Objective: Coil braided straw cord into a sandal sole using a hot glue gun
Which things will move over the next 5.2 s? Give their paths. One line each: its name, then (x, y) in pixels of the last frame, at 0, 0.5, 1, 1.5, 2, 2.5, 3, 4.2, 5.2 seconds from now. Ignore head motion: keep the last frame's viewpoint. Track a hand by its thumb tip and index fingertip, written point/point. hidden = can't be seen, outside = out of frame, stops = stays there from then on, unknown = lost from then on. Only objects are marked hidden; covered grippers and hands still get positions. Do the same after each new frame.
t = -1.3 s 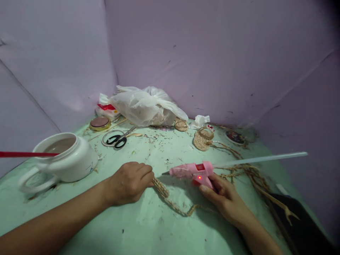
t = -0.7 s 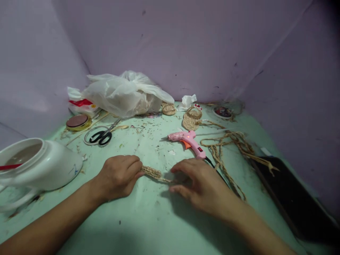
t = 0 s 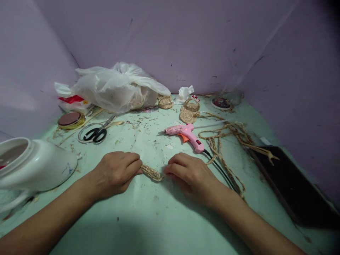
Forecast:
braided straw cord with coiled sole end: (151, 172) (153, 175) (148, 163) (148, 161) (147, 162) (148, 162) (148, 163) (154, 164) (156, 162)
left hand: (140, 169)/(139, 168) (144, 165)/(147, 167) (151, 168)/(141, 179) (150, 172)/(140, 178) (151, 172)/(140, 179) (149, 172)/(140, 179) (150, 172)/(141, 177) (149, 175)/(148, 170) (145, 173)/(147, 172)
right hand: (173, 171)/(164, 175) (163, 175)/(160, 178) (163, 176)/(160, 179) (164, 179)/(161, 182) (162, 174)/(161, 176) (161, 167)/(157, 166) (159, 166)/(158, 165) (160, 170)/(161, 173) (212, 154)/(212, 152)

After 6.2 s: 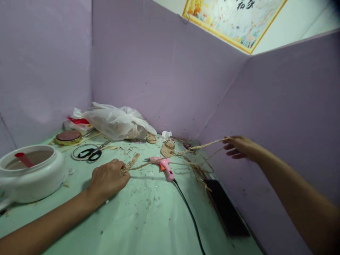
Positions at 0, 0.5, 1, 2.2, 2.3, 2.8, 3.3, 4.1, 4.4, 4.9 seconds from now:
pink hot glue gun: (163, 164) (163, 164) (163, 164) (163, 164) (163, 164) (156, 149) (173, 70) (187, 152) (207, 141) (184, 135)
braided straw cord with coiled sole end: (131, 163) (136, 163) (138, 190) (169, 224) (166, 217) (155, 206) (153, 201) (143, 173) (142, 183) (139, 166)
left hand: (124, 170)/(124, 170) (129, 172)/(130, 171) (126, 201)/(132, 197) (146, 232)/(155, 231) (145, 228)/(153, 226) (138, 218)/(146, 216) (137, 209)/(145, 207) (133, 179)/(137, 176) (131, 187)/(137, 185) (131, 173)/(130, 177)
right hand: (223, 136)/(221, 139) (238, 91)/(234, 89) (187, 152)/(187, 148) (183, 164)/(184, 161) (180, 167)/(181, 163) (152, 156)/(151, 155) (161, 88)/(167, 87) (183, 159)/(180, 159) (194, 146)/(200, 145) (176, 142)/(178, 142)

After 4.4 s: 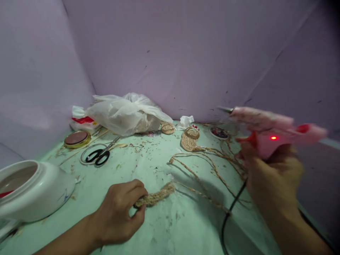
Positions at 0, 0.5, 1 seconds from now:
pink hot glue gun: (271, 130) (216, 122) (153, 175)
braided straw cord with coiled sole end: (155, 196) (150, 172) (147, 162)
left hand: (140, 204)/(148, 200) (139, 183)/(140, 186) (135, 175)/(138, 170)
right hand: (237, 141)/(251, 137) (201, 136)/(205, 134) (161, 175)/(165, 176)

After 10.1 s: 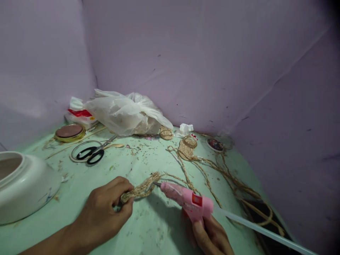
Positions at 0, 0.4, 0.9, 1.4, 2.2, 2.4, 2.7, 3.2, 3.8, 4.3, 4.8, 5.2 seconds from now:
pink hot glue gun: hidden hidden hidden (189, 204) hidden hidden hidden (180, 200) (194, 157) stops
braided straw cord with coiled sole end: (142, 188) (143, 188) (142, 188) (187, 146) (270, 174) (294, 178) (219, 174) (146, 171) (146, 188) (144, 191) (143, 193) (143, 194)
left hand: (130, 197)/(135, 193) (129, 196)/(135, 193) (129, 195)/(134, 192) (181, 165)/(180, 163) (267, 196)/(256, 182) (287, 219)/(279, 195) (269, 190)/(256, 171) (138, 183)/(141, 178) (132, 195)/(137, 196) (129, 201)/(133, 202) (131, 201)/(138, 189) (129, 201)/(136, 199)

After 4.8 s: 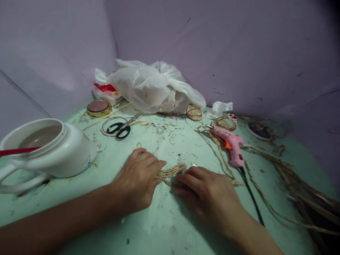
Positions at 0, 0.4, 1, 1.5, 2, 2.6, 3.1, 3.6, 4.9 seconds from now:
braided straw cord with coiled sole end: (172, 171) (171, 172) (171, 171) (170, 171) (165, 176) (163, 175) (167, 178) (174, 176) (181, 175)
left hand: (159, 177)/(166, 167) (158, 177)/(164, 176) (159, 178)/(166, 179) (158, 179)/(165, 179) (159, 177)/(164, 182) (163, 177)/(164, 174) (165, 178)/(166, 183) (163, 182)/(169, 178) (175, 177)/(173, 181)
right hand: (179, 186)/(177, 184) (180, 178)/(180, 182) (182, 173)/(182, 179) (183, 169)/(182, 170) (172, 175)/(165, 175) (171, 176)/(165, 176) (174, 177)/(169, 178) (193, 188)/(187, 187) (195, 187)/(191, 187)

